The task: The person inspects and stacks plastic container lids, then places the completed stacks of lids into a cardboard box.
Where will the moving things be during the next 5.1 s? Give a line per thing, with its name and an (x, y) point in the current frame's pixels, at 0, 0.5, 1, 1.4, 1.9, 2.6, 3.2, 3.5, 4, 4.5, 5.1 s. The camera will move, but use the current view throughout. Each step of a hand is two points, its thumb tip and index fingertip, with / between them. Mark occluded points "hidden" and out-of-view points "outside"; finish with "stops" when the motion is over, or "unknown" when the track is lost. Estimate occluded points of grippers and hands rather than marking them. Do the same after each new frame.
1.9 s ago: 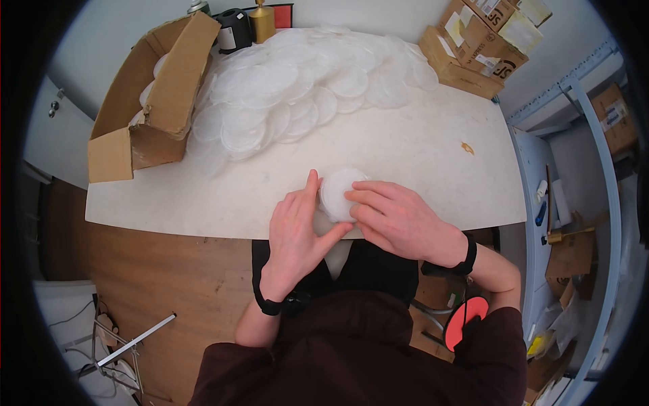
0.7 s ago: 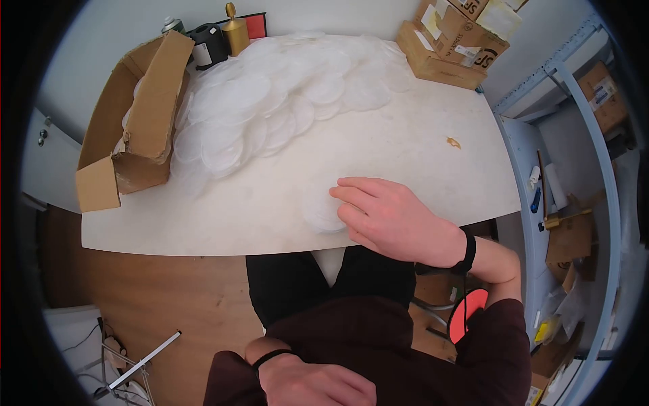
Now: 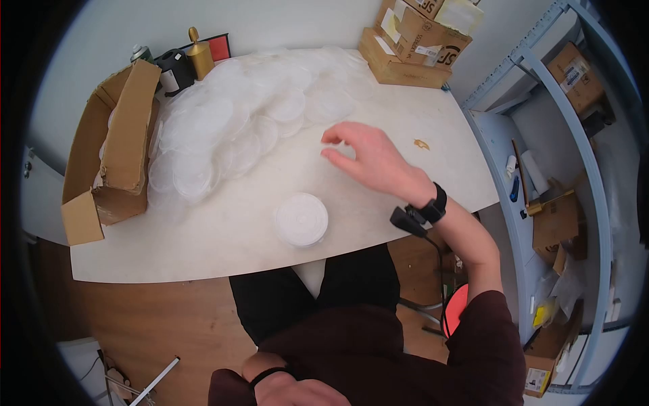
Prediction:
left hand: outside outside/(308, 405) (307, 255)/(266, 197) (308, 250)/(279, 205) (306, 249)/(275, 202) (310, 251)/(281, 207) (311, 250)/(280, 205) (310, 252)/(278, 203) (309, 251)/(278, 204) (309, 251)/(275, 203) (309, 250)/(280, 207)
right hand: (327, 155)/(328, 141) (371, 100)/(371, 97) (320, 241)/(317, 233) (334, 139)/(332, 126) (338, 160)/(340, 152) (334, 136)/(334, 127) (332, 230)/(327, 220) (328, 247)/(322, 238) (320, 245)/(320, 239) (315, 249)/(318, 242) (326, 126)/(323, 119)

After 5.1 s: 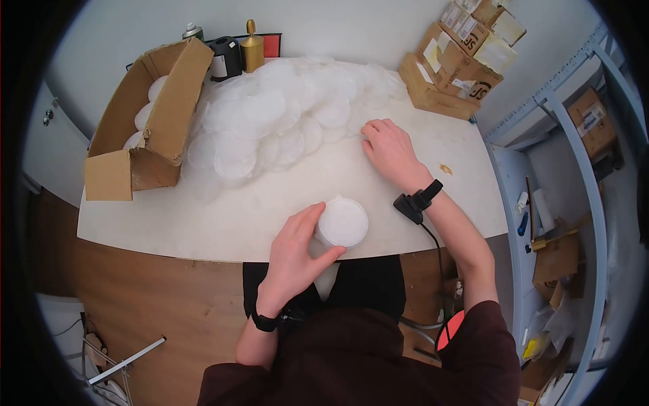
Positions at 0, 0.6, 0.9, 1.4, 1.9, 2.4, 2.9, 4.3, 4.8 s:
stack of translucent plastic lids: (342, 223) (339, 224) (340, 224) (341, 223) (338, 225) (342, 221) (342, 222) (260, 253) (138, 89)
clear round plastic lid: (363, 124) (340, 219) (341, 221) hidden hidden hidden hidden hidden hidden
clear round plastic lid: hidden hidden hidden (337, 120) (338, 221) hidden hidden hidden hidden
left hand: (340, 248)/(321, 204) (340, 249)/(321, 203) (344, 248)/(322, 202) (340, 248)/(321, 203) (340, 249)/(318, 199) (339, 247)/(321, 204) (339, 247)/(319, 203) (261, 271)/(232, 196) (135, 85)/(137, 87)
right hand: (367, 138)/(366, 132) (366, 241)/(364, 234) (359, 239)/(354, 227) (349, 132)/(348, 128) (359, 245)/(358, 238) (362, 149)/(360, 140) (380, 185)/(382, 180) (341, 256)/(341, 215) (331, 241)/(329, 234)

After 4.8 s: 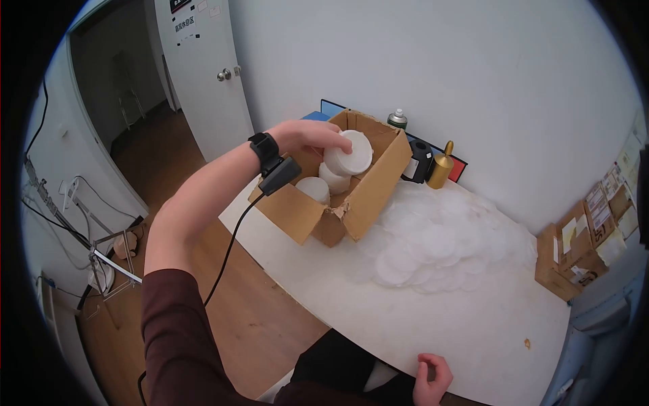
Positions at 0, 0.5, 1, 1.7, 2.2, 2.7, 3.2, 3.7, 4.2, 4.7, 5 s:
stack of translucent plastic lids: (348, 153) (348, 193) (360, 162) (353, 190) (346, 199) (345, 199) (344, 198) (345, 194) (345, 194) hidden hidden
left hand: (351, 151)/(344, 145) (348, 192)/(345, 190) (364, 161)/(361, 156) (353, 192)/(349, 187) (348, 203)/(338, 191) (351, 191)/(338, 193) (349, 189)/(352, 186) (344, 169)/(350, 166) (326, 183)/(326, 181) (350, 176)/(357, 158) (368, 314)/(389, 294)
right hand: (421, 362)/(422, 356) (422, 361)/(423, 356) (421, 361)/(422, 357) (420, 361)/(421, 356) (419, 361)/(421, 356) (420, 361)/(421, 356) (418, 365)/(421, 357) (416, 365)/(418, 360) (415, 365)/(418, 361) (481, 390)/(482, 363) unknown

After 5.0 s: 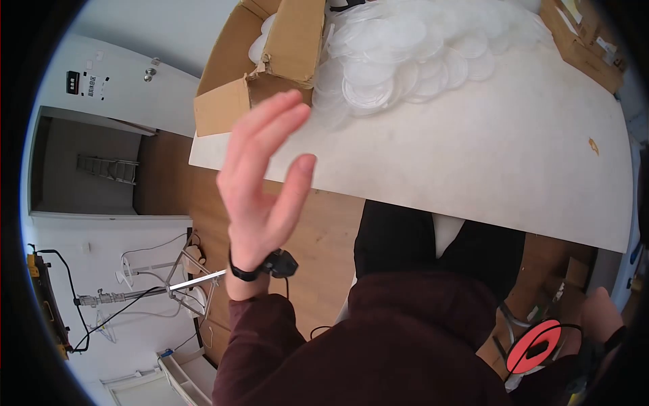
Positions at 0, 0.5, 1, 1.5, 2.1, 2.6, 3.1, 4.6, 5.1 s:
left hand: (305, 148)/(301, 104) (370, 172)/(369, 158) (371, 171)/(373, 160) (368, 170)/(369, 161) (273, 88)/(263, 62) (266, 95)/(254, 71) (383, 289)/(406, 274) outside outside

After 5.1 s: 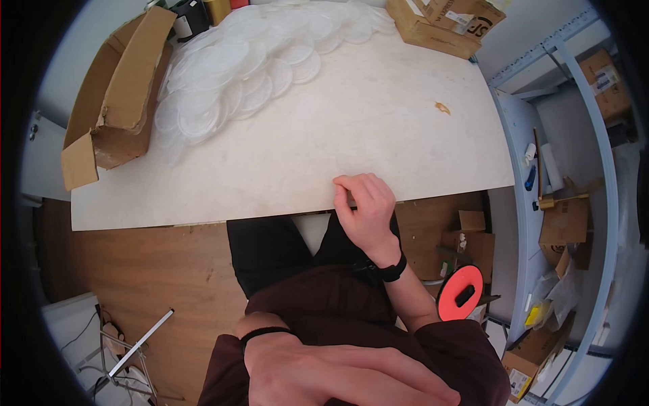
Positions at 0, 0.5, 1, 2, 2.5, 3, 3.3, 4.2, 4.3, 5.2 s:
left hand: outside outside outside outside (250, 247)/(297, 256) (319, 278)/(299, 259) (319, 274)/(299, 262) (335, 299)/(302, 281) (335, 296)/(300, 278) (339, 297)/(293, 285)

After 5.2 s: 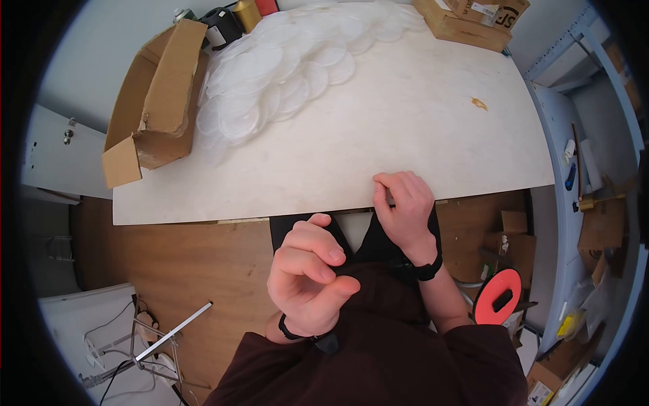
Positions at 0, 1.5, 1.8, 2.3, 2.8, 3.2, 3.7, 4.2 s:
left hand: (364, 290)/(322, 276) (373, 283)/(324, 283) (374, 281)/(328, 280) (361, 280)/(325, 275) (354, 289)/(328, 277) (342, 283)/(331, 273) (349, 202)/(351, 191) (348, 206)/(350, 198)

